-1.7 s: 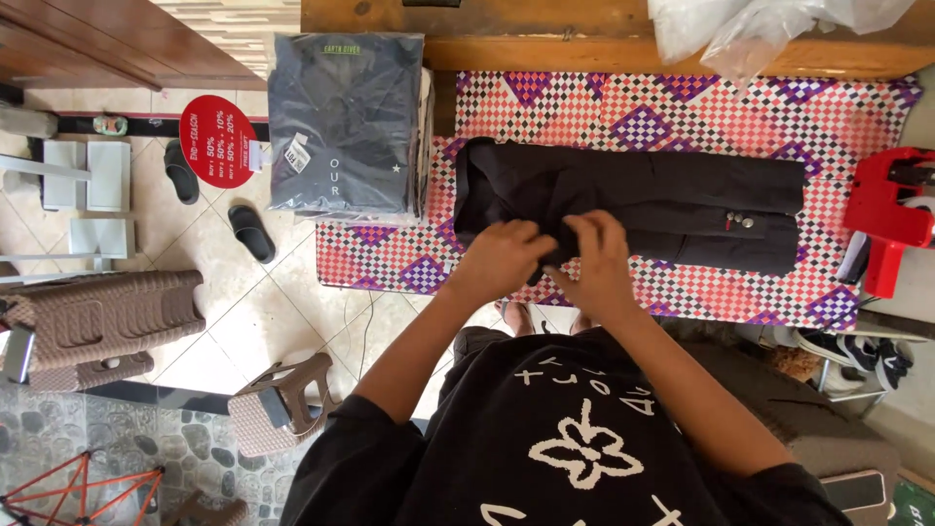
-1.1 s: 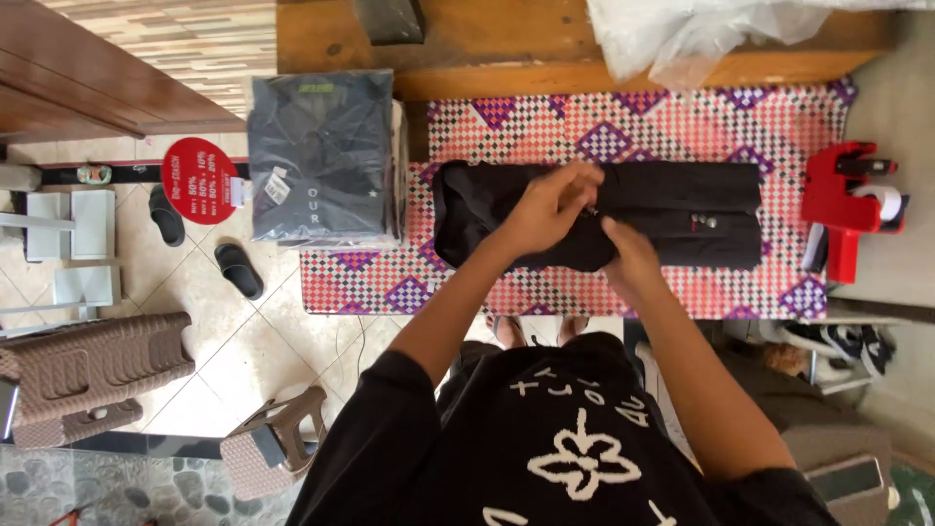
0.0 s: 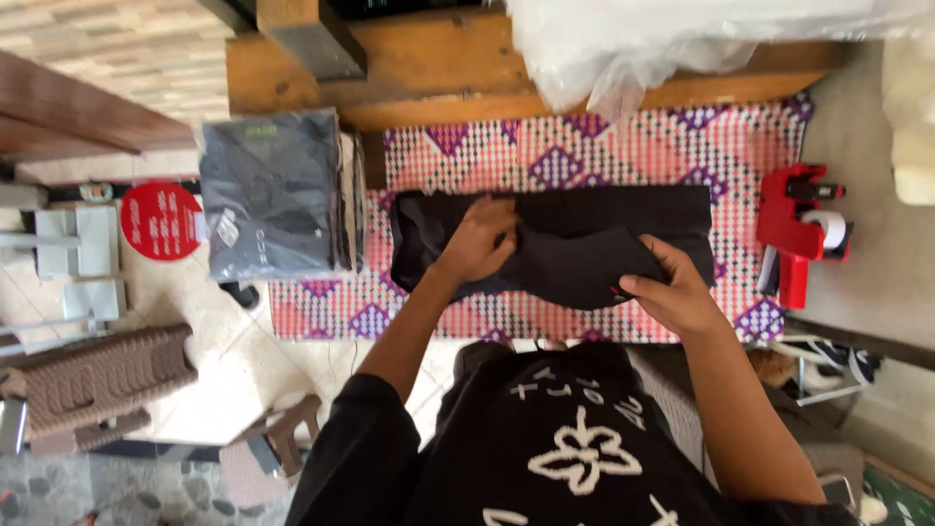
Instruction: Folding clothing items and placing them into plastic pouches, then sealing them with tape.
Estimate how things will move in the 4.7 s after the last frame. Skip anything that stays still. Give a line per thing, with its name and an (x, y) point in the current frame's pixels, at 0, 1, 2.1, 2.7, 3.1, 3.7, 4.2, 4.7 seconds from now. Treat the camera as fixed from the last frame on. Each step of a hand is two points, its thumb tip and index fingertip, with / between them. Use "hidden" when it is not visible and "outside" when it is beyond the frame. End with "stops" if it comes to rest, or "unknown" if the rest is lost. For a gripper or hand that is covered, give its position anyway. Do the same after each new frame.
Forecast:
black jacket with grey lining: (552, 244) (553, 235) (548, 238) (554, 238) (534, 236) (533, 236) (552, 240) (554, 235)
left hand: (518, 232)/(514, 240) (477, 211)/(458, 179) (591, 256)/(606, 222) (635, 254)/(643, 231) (688, 199)/(628, 206) (646, 230)/(646, 179) (640, 215)/(619, 197) (622, 226)/(606, 193)
right hand: (615, 287)/(623, 263) (606, 226)/(624, 185) (653, 228)/(698, 216) (664, 223)/(701, 214) (620, 256)/(644, 221) (625, 241)/(651, 220) (640, 242)/(656, 224) (613, 237)/(633, 214)

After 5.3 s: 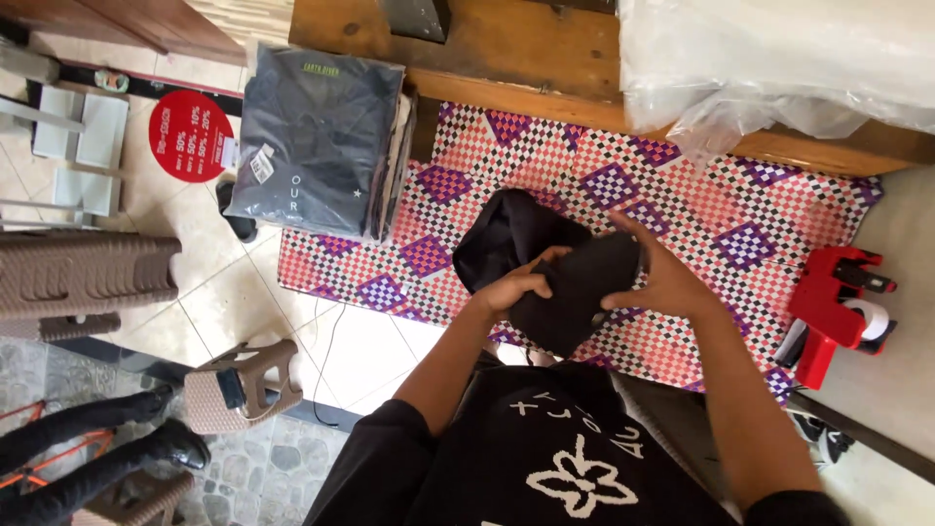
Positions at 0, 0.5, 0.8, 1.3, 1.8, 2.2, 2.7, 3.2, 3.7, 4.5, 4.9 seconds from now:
black jacket with grey lining: (552, 273) (514, 279) (500, 264) (535, 265) (685, 267) (627, 254) (611, 240) (614, 233) (624, 224) (614, 225) (621, 239)
left hand: (557, 287)/(575, 246) (445, 235)/(481, 253) (479, 267)/(451, 256) (498, 237)/(468, 235) (652, 186)/(625, 195) (597, 220)/(579, 197) (576, 187)/(550, 177) (571, 195)/(557, 201) (594, 204)/(585, 164) (606, 223)/(617, 188) (625, 217)/(632, 182)
right hand: (604, 312)/(613, 214) (521, 291)/(554, 274) (506, 246)/(540, 250) (537, 235)/(572, 238) (597, 257)/(650, 232) (700, 277)/(716, 259) (670, 204)/(677, 210) (689, 238)/(684, 234) (657, 226)/(693, 205) (608, 222)/(629, 188) (647, 207)/(656, 188)

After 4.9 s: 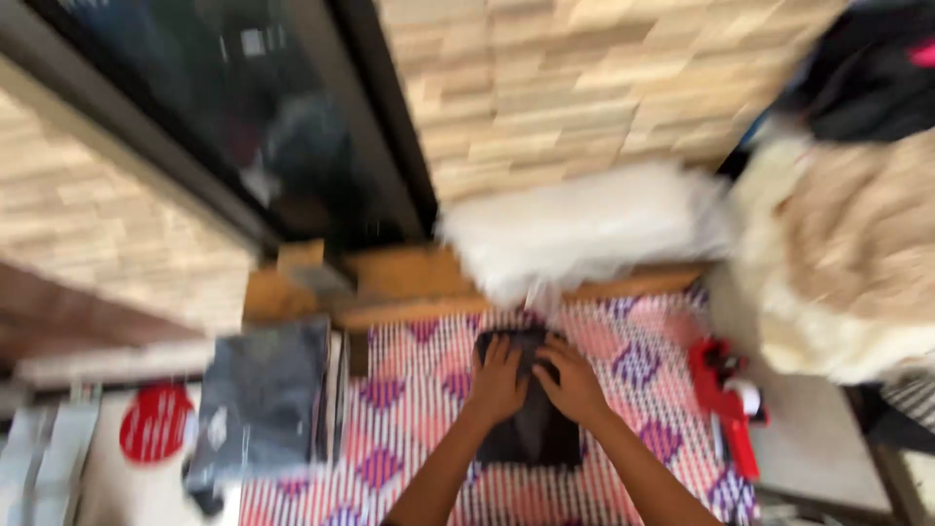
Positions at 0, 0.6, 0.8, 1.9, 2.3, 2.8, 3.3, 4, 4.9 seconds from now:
clear plastic pouch: hidden hidden hidden (578, 209) (623, 143) (571, 299) (478, 378) (443, 381) (417, 393)
left hand: (527, 376)/(522, 347) (590, 262)/(593, 226) (597, 251)/(587, 228) (567, 251)/(528, 216) (561, 243)/(536, 199) (483, 295)/(484, 290) (406, 448)/(408, 451) (456, 465)/(437, 421) (581, 436)/(589, 405)
right hand: (535, 364)/(537, 347) (595, 225)/(592, 211) (618, 183)/(614, 182) (620, 174)/(613, 167) (766, 135)/(758, 133) (590, 383)/(574, 385) (541, 406)/(535, 385) (473, 380)/(461, 367) (666, 425)/(700, 403)

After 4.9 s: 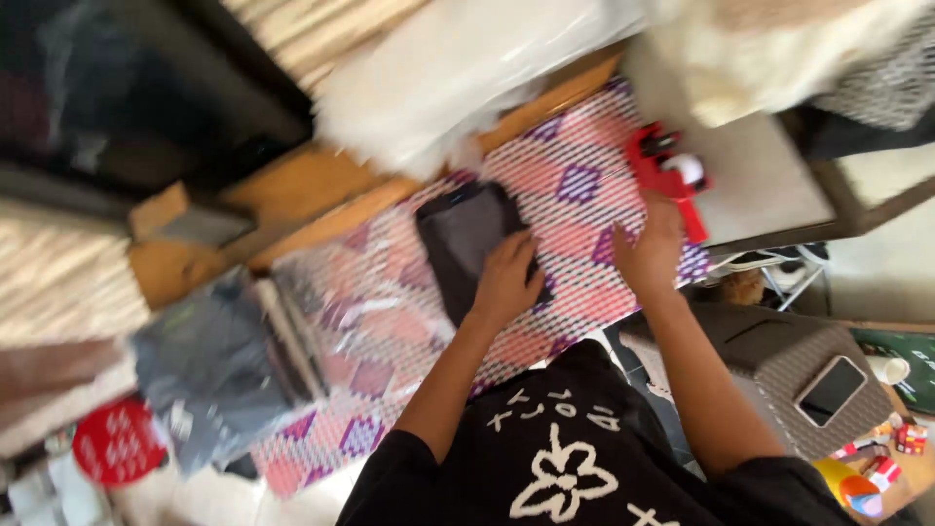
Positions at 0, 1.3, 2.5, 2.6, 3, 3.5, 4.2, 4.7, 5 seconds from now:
black jacket with grey lining: (473, 248) (471, 251) (580, 189) (579, 192) (573, 194) (573, 194) (546, 239) (550, 250) (584, 251)
clear plastic pouch: (373, 314) (373, 314) (373, 314) (373, 314) (415, 286) (426, 278) (416, 284) stops
red price label gun: (668, 175) (518, 268) (650, 172) stops
left hand: (543, 271)/(541, 239) (494, 303)/(457, 253) (599, 234)/(561, 186) (587, 237)/(561, 193) (453, 311)/(432, 286) (446, 339)/(425, 306) (521, 287)/(504, 289) (542, 274)/(510, 282) (567, 278)/(535, 271)
right hand: (617, 227)/(642, 191) (530, 316)/(562, 321) (647, 214)/(659, 218) (646, 216)/(667, 215) (554, 259)/(561, 255) (481, 304)/(467, 286) (563, 256)/(573, 238) (568, 240)/(593, 220) (597, 249)/(609, 211)

